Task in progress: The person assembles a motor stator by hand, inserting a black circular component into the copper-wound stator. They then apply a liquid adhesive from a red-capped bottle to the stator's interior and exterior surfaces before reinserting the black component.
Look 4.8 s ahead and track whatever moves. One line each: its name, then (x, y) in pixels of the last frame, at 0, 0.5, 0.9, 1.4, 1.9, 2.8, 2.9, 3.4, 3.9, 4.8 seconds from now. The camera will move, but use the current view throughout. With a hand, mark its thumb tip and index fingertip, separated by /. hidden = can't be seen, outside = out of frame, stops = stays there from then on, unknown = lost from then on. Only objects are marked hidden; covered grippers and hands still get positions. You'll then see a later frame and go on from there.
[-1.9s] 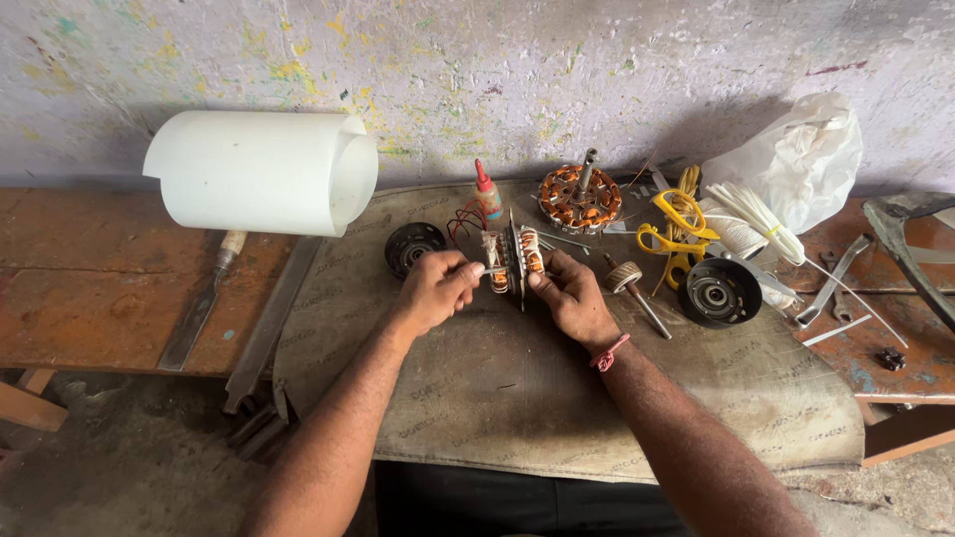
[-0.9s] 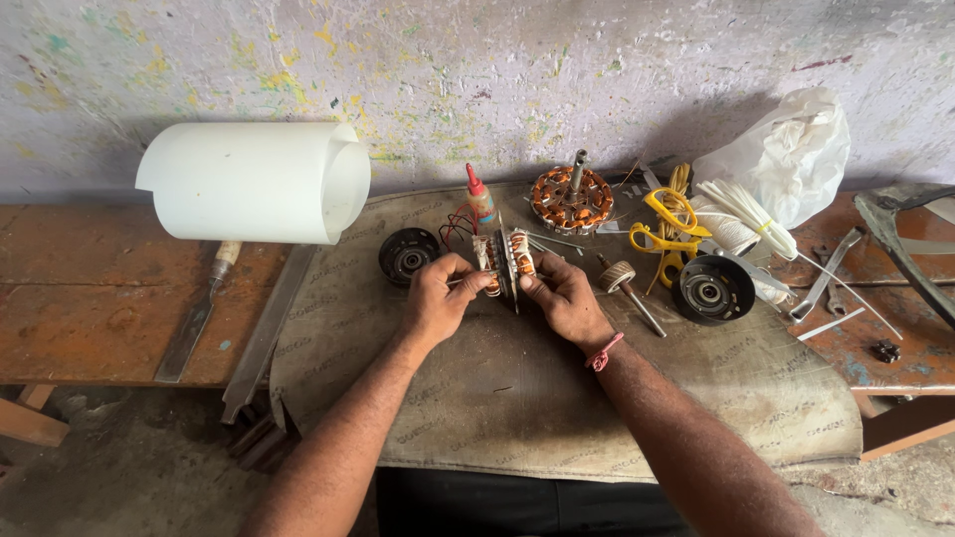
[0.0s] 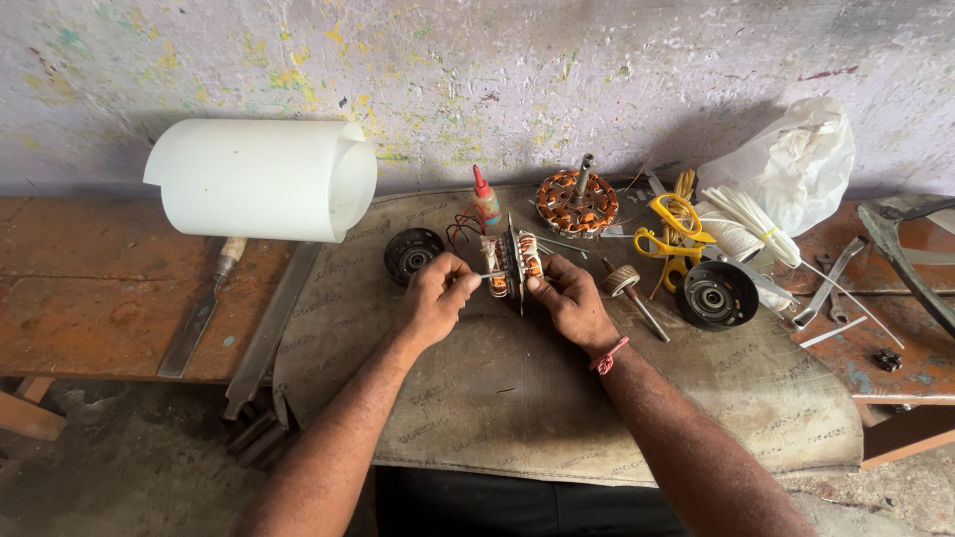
left hand: (475, 277)/(467, 284) (489, 273)/(475, 275) (500, 288)/(484, 256) (500, 281)/(497, 275) (499, 283)/(495, 279) (491, 280)/(476, 262) (491, 280)/(474, 262) (492, 279)/(477, 259) (481, 277)/(470, 266) (486, 261)/(480, 286)
right hand: (529, 280)/(528, 279) (539, 273)/(530, 276) (542, 272)/(532, 277) (535, 269)/(519, 268) (535, 269)/(524, 274) (532, 271)/(524, 282) (533, 273)/(521, 278) (533, 270)/(519, 271) (508, 296)/(510, 266) (505, 302)/(509, 271)

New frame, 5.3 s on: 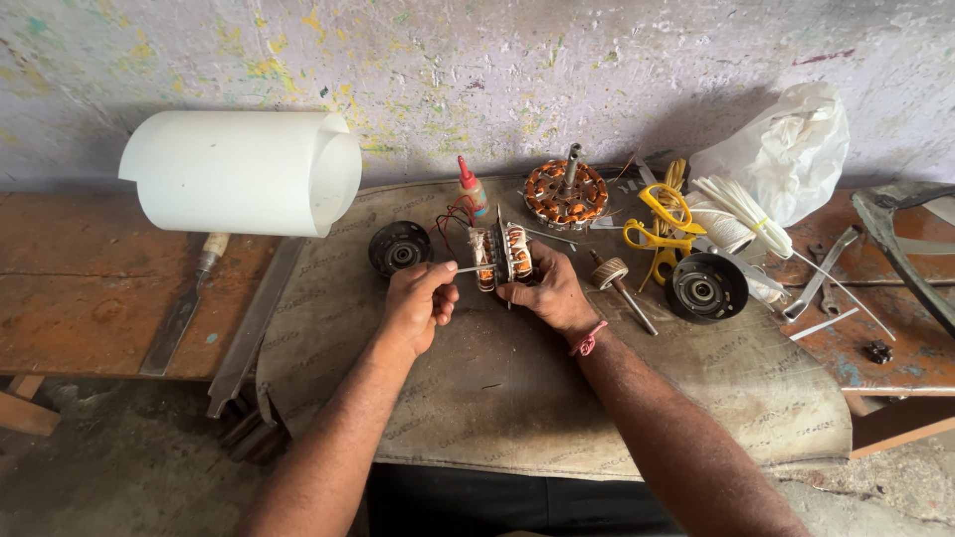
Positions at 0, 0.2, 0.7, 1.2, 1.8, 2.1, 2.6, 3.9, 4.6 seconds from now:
long thin steel bolt: (470, 268) (466, 270) (447, 275) (434, 283) (417, 294) (417, 294) (417, 294) (453, 290) (467, 283)
left hand: (451, 266)/(446, 281) (444, 266)/(440, 283) (418, 275)/(418, 280) (465, 269)/(434, 238) (518, 278)/(457, 213) (525, 279)/(481, 214) (489, 284)/(474, 237) (437, 293)/(448, 271) (463, 289)/(466, 283)
right hand: (499, 292)/(502, 260) (500, 293)/(500, 260) (503, 292)/(502, 257) (505, 291)/(505, 264) (530, 286)/(514, 249) (538, 276)/(516, 241) (543, 251)/(520, 239) (513, 283)/(512, 247) (511, 288)/(510, 251)

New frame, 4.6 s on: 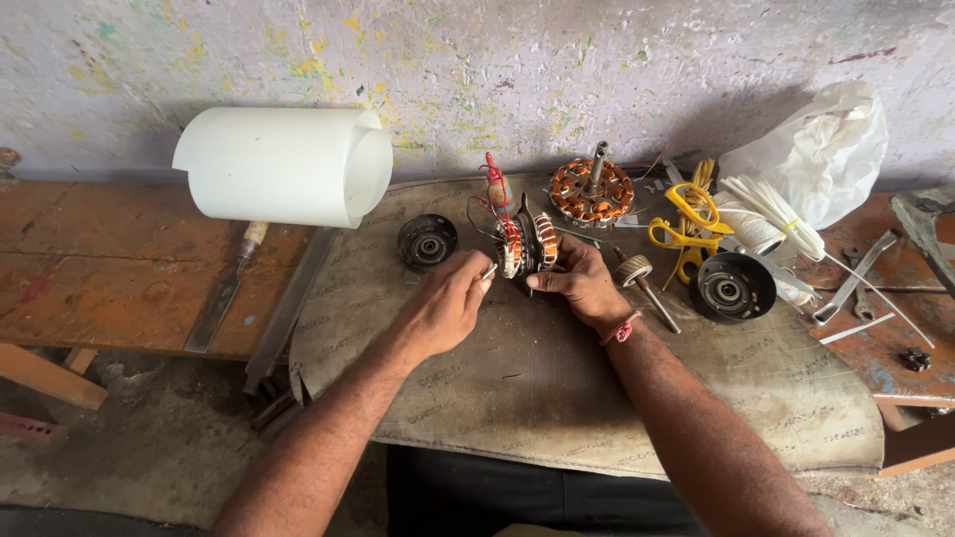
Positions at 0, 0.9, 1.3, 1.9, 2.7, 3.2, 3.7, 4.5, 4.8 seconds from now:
long thin steel bolt: (486, 273) (509, 260) (506, 256) (510, 253) (501, 254) (504, 256) (453, 277) stops
left hand: (483, 280)/(486, 274) (502, 268)/(497, 267) (501, 259)/(490, 265) (505, 257)/(494, 256) (505, 256)/(496, 252) (498, 256)/(486, 263) (488, 280)/(482, 262) (522, 249)/(518, 260) (522, 247)/(514, 262)

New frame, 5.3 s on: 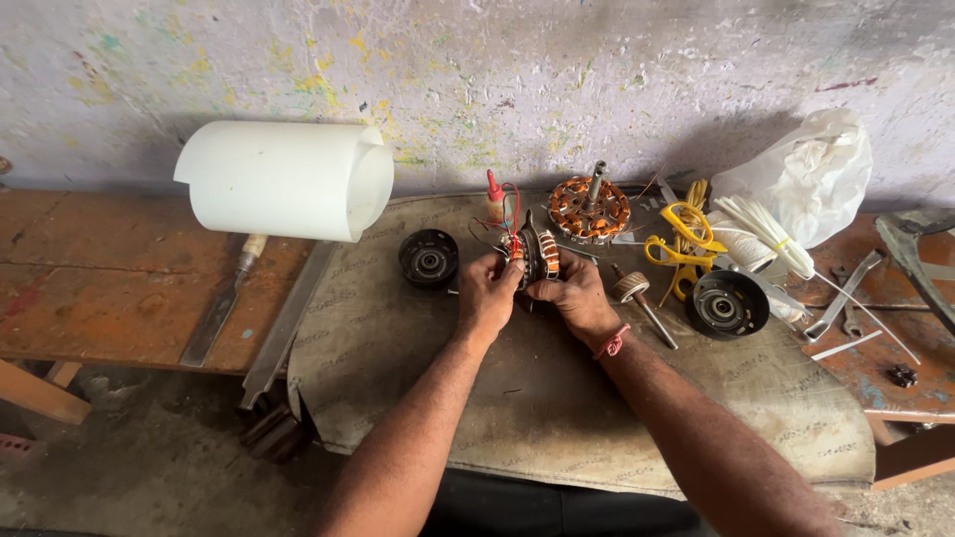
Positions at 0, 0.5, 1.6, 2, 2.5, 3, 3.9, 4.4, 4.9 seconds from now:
long thin steel bolt: (454, 292) (454, 292) (483, 300) (491, 302) (520, 283) (522, 274) (522, 262) (522, 263) (505, 261)
left hand: (519, 261)/(517, 270) (522, 264)/(498, 223) (520, 269)/(482, 223) (464, 304)/(468, 294) (487, 278)/(488, 277) (493, 279)/(496, 275) (512, 267)/(507, 257) (503, 268)/(487, 254) (518, 278)/(511, 266)
right hand: (530, 291)/(527, 263) (532, 289)/(529, 257) (535, 289)/(532, 257) (534, 290)/(533, 262) (535, 289)/(534, 262) (535, 291)/(532, 262) (534, 289)/(531, 260) (532, 288)/(532, 263) (555, 257)/(544, 267)

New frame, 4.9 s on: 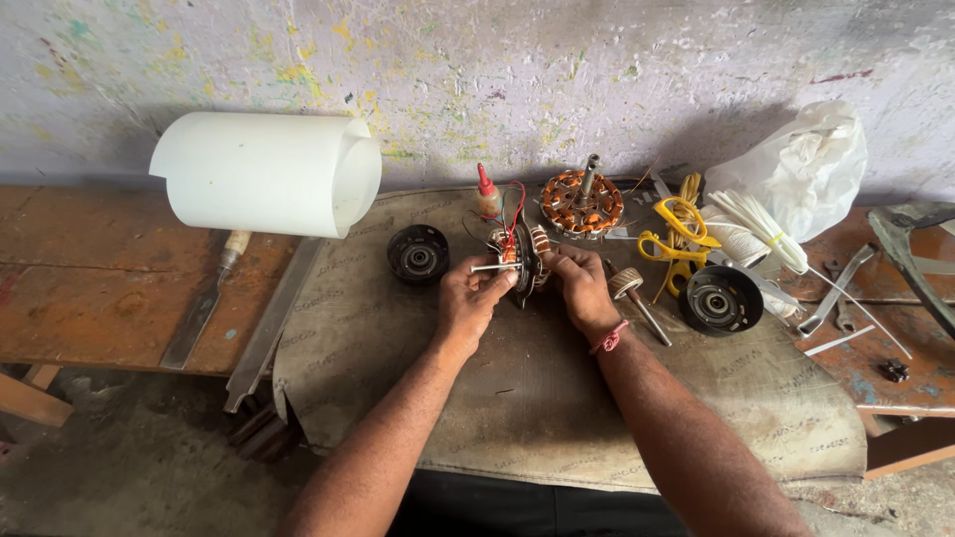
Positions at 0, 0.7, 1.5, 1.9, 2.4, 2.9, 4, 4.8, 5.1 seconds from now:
long thin steel bolt: (495, 267) (490, 262) (485, 270) (486, 267) (481, 269) (490, 271) (490, 273) (450, 297) (450, 297)
left hand: (511, 277)/(504, 264) (511, 275)/(513, 274) (509, 273)/(502, 270) (508, 276)/(509, 271) (503, 273)/(495, 266) (506, 274)/(490, 259) (479, 271)/(475, 280) (518, 292)/(497, 256) (529, 269)/(514, 251)
right hand: (549, 254)/(538, 265) (545, 256)/(532, 263) (544, 259)/(533, 266) (542, 269)/(532, 266) (543, 272)/(531, 269) (520, 289)/(521, 255) (519, 295)/(519, 255) (521, 299)/(521, 264) (517, 297)/(518, 256)

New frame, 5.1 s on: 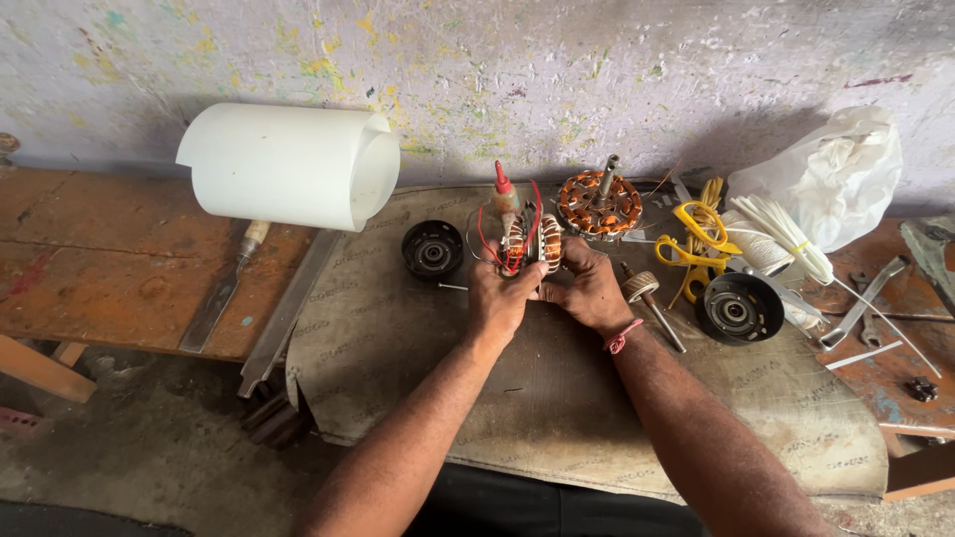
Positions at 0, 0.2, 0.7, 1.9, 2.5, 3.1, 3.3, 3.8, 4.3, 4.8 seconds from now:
long thin steel bolt: (457, 288) (457, 288) (457, 288) (523, 265) (522, 266) (516, 268) (512, 267) stops
left hand: (543, 266)/(529, 247) (553, 271)/(533, 246) (493, 304)/(506, 271) (507, 266)/(508, 262) (516, 264)/(517, 257) (517, 285)/(498, 243) (523, 285)/(514, 271) (534, 266)/(522, 247) (525, 271)/(480, 230) (527, 269)/(479, 228)
right hand: (530, 294)/(532, 253) (554, 293)/(545, 250) (552, 286)/(548, 255) stops

